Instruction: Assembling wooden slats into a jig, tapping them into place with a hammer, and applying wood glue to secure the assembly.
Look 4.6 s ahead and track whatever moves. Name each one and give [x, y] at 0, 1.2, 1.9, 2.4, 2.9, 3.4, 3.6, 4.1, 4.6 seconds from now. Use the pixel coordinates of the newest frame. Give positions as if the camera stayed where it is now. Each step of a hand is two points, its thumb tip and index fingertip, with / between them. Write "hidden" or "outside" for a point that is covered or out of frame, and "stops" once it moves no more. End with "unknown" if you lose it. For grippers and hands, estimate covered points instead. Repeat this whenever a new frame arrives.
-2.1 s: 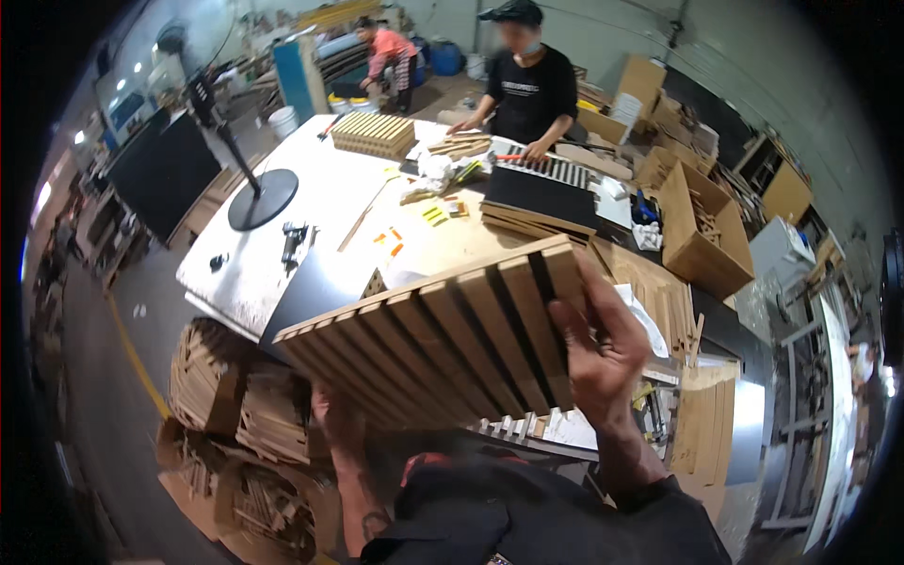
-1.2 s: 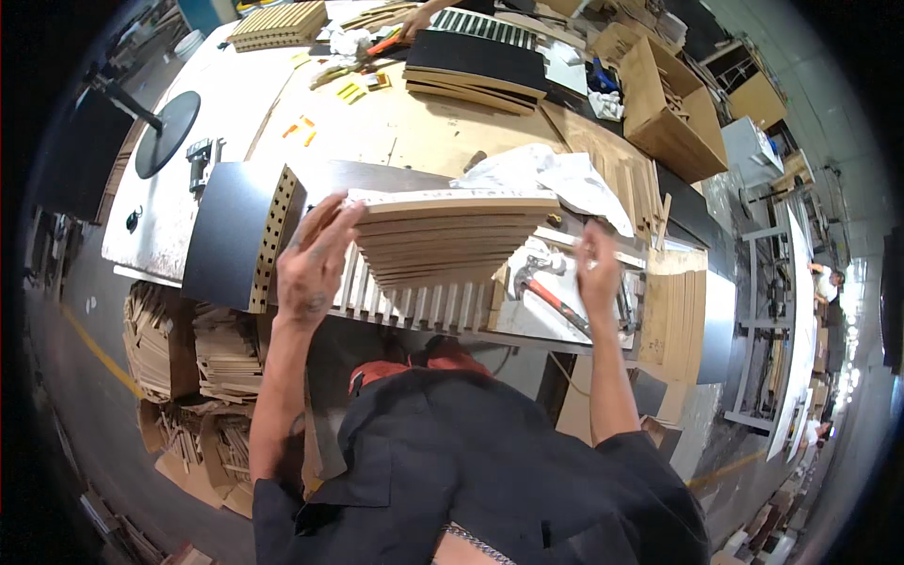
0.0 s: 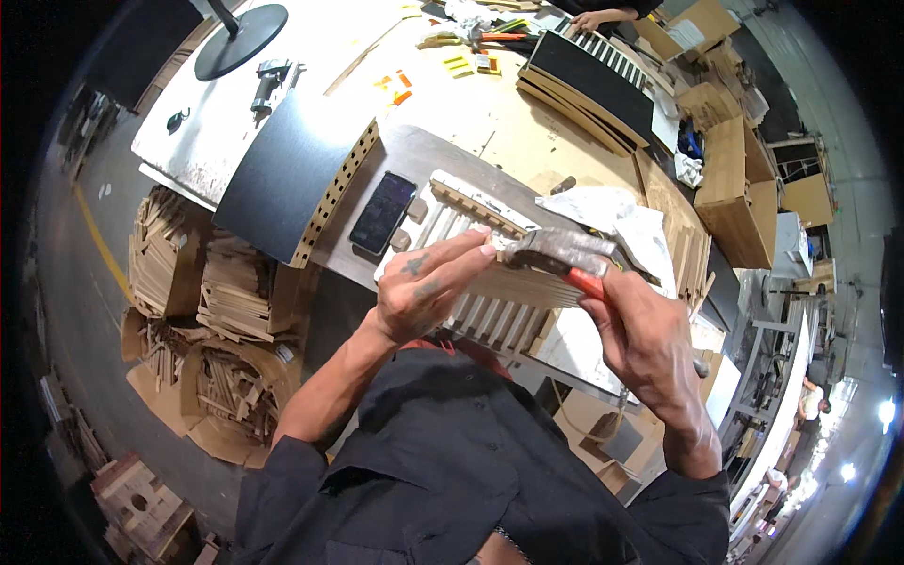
slatted wooden panel with black backing: [525, 275] [591, 293] [547, 282] [539, 287] [580, 302] [618, 320] [624, 322] [641, 328] [632, 330]
orange-handled claw hammer: [590, 285] [667, 351] [646, 337] [666, 346] [600, 332] [641, 362] [641, 362] [591, 331] [644, 357]
left hand: [473, 263]/[490, 248] [467, 261]/[451, 220] [421, 265]/[422, 221] [407, 241]/[402, 206] [446, 280]/[432, 256] [501, 296]/[457, 255] [580, 324]/[619, 284] [583, 299]/[638, 303] [585, 296]/[629, 295]
right hand: [592, 305]/[602, 259] [662, 356]/[642, 346] [634, 341]/[615, 335] [650, 345]/[633, 335] [591, 338]/[598, 329] [614, 337]/[631, 315] [612, 336]/[632, 316] [584, 352]/[587, 349] [620, 361]/[610, 362]

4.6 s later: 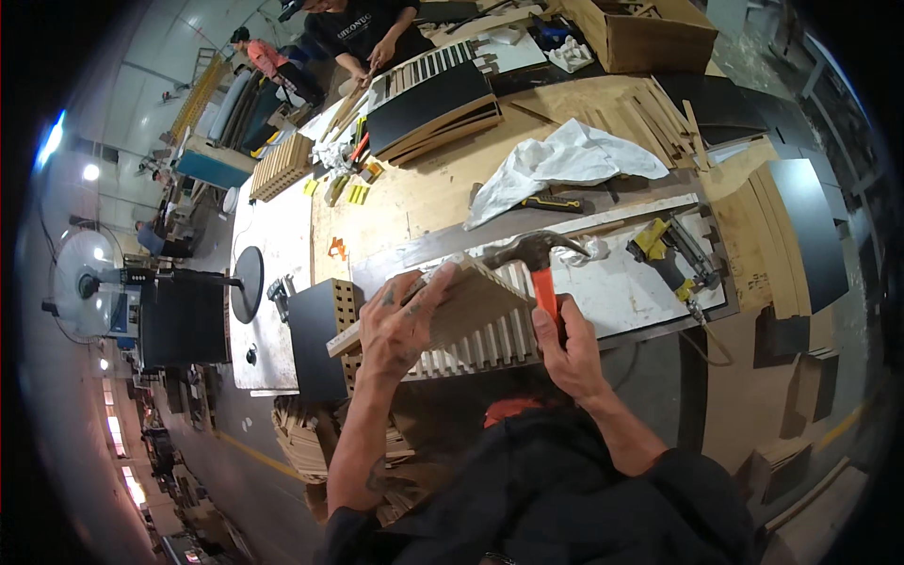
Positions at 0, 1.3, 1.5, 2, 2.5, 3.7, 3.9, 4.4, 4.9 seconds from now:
slatted wooden panel with black backing: [445, 304] [332, 350] [325, 359] [316, 359] [326, 348] [316, 339] stops
orange-handled claw hammer: [545, 294] hidden hidden hidden [612, 287] [622, 290] stops
left hand: [431, 302]/[450, 270] [303, 388]/[296, 385] [314, 401]/[314, 404] [315, 404]/[316, 399] [314, 397]/[331, 392] [505, 357]/[503, 357] [491, 348]/[491, 345] [515, 325]/[510, 330] [614, 183]/[625, 166]
right hand: [533, 316]/[543, 320] [341, 279]/[350, 268] [314, 297]/[319, 278] [311, 304]/[305, 283] [315, 307]/[321, 294] [606, 279]/[608, 277] [650, 218]/[661, 217] [697, 155]/[710, 149] [689, 144]/[698, 133]

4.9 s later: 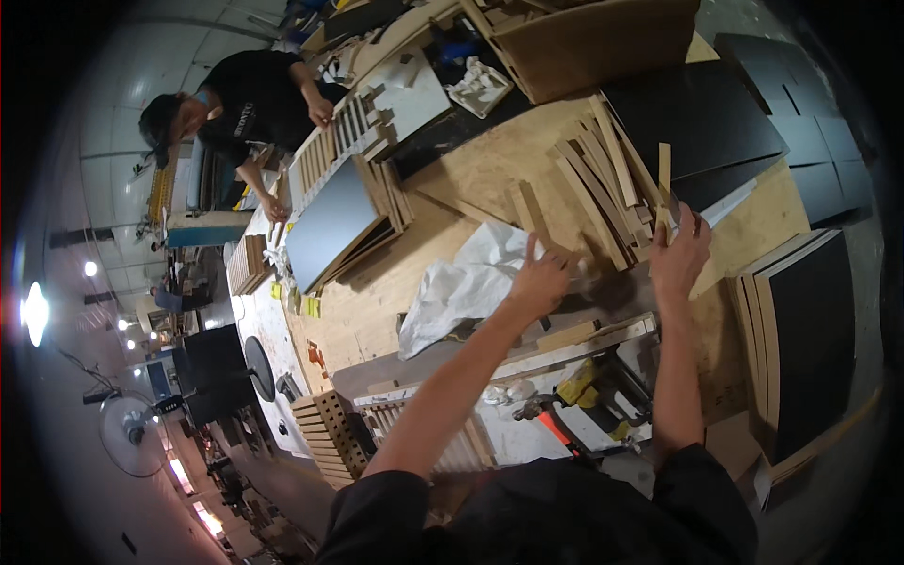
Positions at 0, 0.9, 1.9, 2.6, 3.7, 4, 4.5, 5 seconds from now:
white cloth: [466, 285] [472, 309] stops
bundle of wooden slats: [605, 186] [613, 183] [568, 216] [366, 324] [356, 426] [344, 436] [334, 449] [338, 463]
left hand: [556, 291]/[573, 259] [495, 194]/[485, 196] [550, 203]/[565, 222] [391, 379]/[384, 352] [349, 428]/[362, 410] [328, 440]/[335, 421] [321, 453]/[335, 439] [324, 465]/[339, 453]
right hand: [662, 227]/[677, 206] [623, 197]/[644, 171] [555, 230]/[570, 209] [377, 378]/[368, 355] [351, 443]/[356, 431] [409, 463]/[416, 453] [406, 458]/[413, 455] [409, 467]/[427, 473]

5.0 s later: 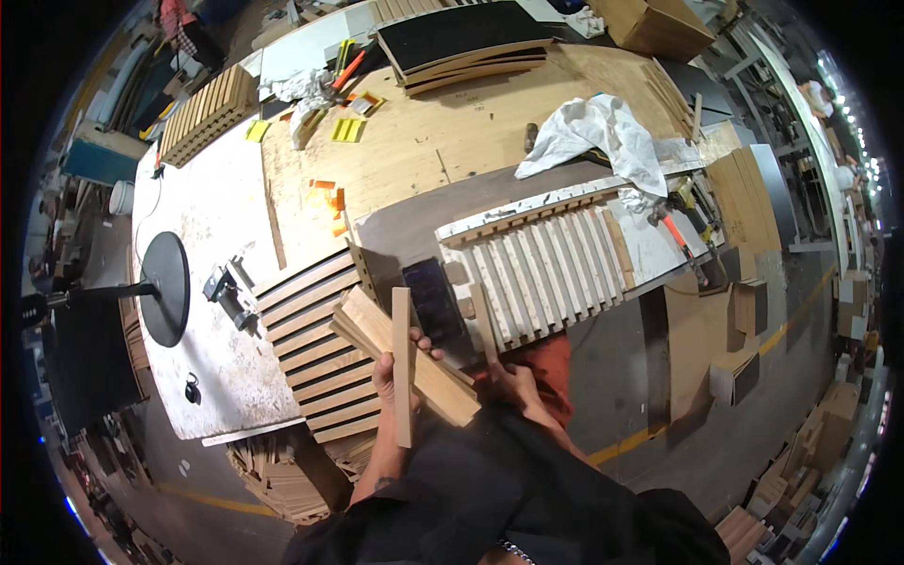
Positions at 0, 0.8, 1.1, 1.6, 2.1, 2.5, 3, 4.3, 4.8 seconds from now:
bundle of wooden slats: [403, 356] [405, 362] [414, 352] [433, 291] [330, 331] [369, 351] [448, 324] [487, 326] [520, 329]
wooden slat: [483, 322] [481, 304] [482, 293] stops
wooden slat: [403, 367] [405, 373] [420, 364] [455, 293] [498, 318] [486, 301] hidden hidden [489, 280]
wooden slat: hidden hidden hidden hidden hidden hidden [477, 345] hidden [505, 275]
wooden slat: hidden hidden hidden hidden hidden hidden hidden [525, 338] [518, 289]
left hand: [382, 359]/[409, 330] [385, 370]/[410, 338] [404, 356]/[422, 326] [443, 294]/[449, 278] [311, 331]/[319, 305] [358, 355]/[374, 326] [465, 332]/[457, 310] [500, 360]/[483, 344] [530, 349]/[519, 320]
right hand: [491, 360]/[496, 378] [490, 349]/[500, 376] [503, 338]/[509, 361] [442, 367]/[472, 353] [515, 359]/[513, 361] [505, 341]/[521, 363] [498, 369]/[506, 353] [525, 341]/[527, 336] [527, 340]/[533, 341]

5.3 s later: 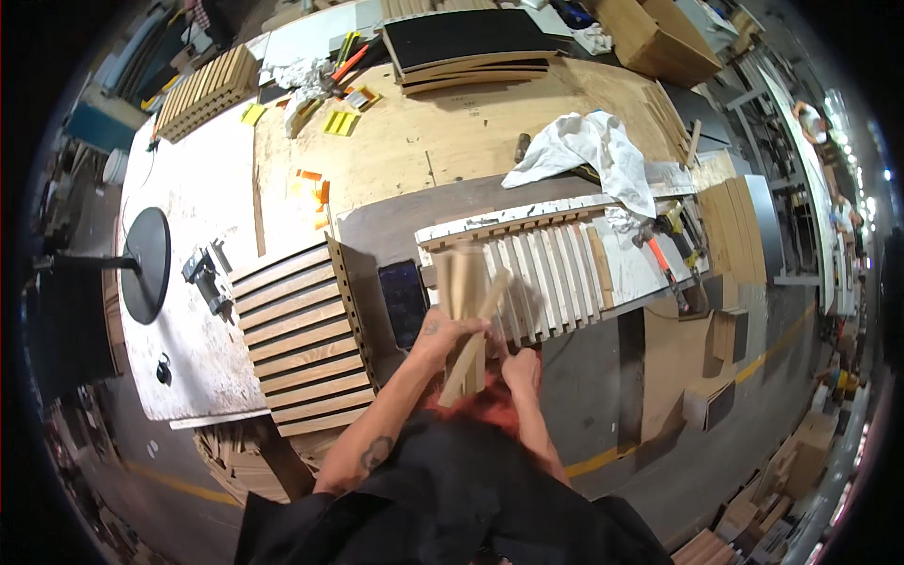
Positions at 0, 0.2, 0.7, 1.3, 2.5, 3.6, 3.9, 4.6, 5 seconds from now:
bundle of wooden slats: [463, 318] [452, 310] [491, 332] [496, 329] [487, 317] [508, 282] [493, 284] [488, 303] [512, 336]
wooden slat: [496, 304] [496, 298] [497, 281] stops
wooden slat: hidden [484, 312] [508, 313] [512, 294] hidden hidden hidden hidden [509, 277]
wooden slat: hidden hidden hidden hidden [536, 331] [547, 268] stops
wooden slat: hidden hidden hidden hidden hidden hidden hidden [539, 323] [521, 300]
left hand: [486, 324]/[481, 319] [480, 308]/[472, 301] [489, 353]/[480, 328] [503, 339]/[497, 322] [485, 343]/[473, 317] [519, 303]/[511, 285] [510, 281]/[510, 270] [500, 330]/[484, 311] [520, 343]/[525, 317]
right hand: [500, 343]/[517, 361] [482, 373]/[499, 355] [519, 365]/[516, 368] [524, 345]/[528, 354] [529, 352]/[538, 345] [533, 339]/[528, 357] [540, 329]/[539, 323] [548, 361]/[556, 351] [538, 358]/[539, 353]

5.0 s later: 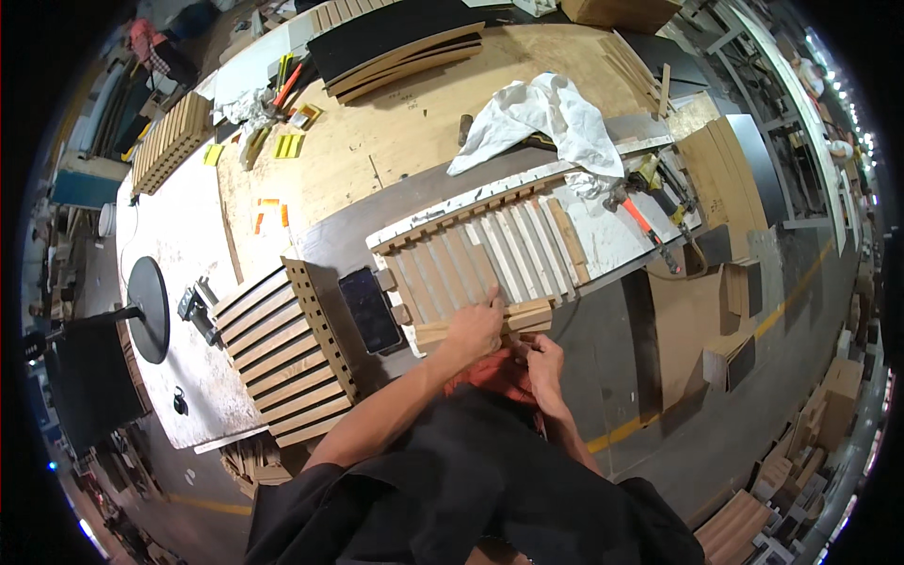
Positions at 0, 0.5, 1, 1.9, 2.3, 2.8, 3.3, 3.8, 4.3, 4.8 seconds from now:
bundle of wooden slats: [483, 325] [479, 299] [476, 277] [500, 309] [495, 285] [470, 289] [509, 305] [504, 300] [508, 282] [470, 268]
wooden slat: [493, 285] [497, 280] hidden hidden hidden hidden [502, 252] [502, 252] hidden hidden
left hand: [493, 331]/[495, 304] [490, 308]/[483, 281] [491, 277]/[500, 259] [513, 317]/[509, 296] [504, 293]/[494, 266] [492, 274]/[491, 278] [521, 312]/[525, 288] [510, 306]/[517, 277] [532, 284]/[542, 262] [492, 282]/[495, 266]
right hand: [518, 343]/[520, 337] [517, 324]/[522, 334] [501, 320]/[498, 322] [530, 318]/[527, 336] [526, 313]/[528, 329] [531, 320]/[527, 313] [541, 320]/[547, 320] [543, 320]/[544, 339] [534, 313]/[527, 311] [557, 308]/[554, 308]

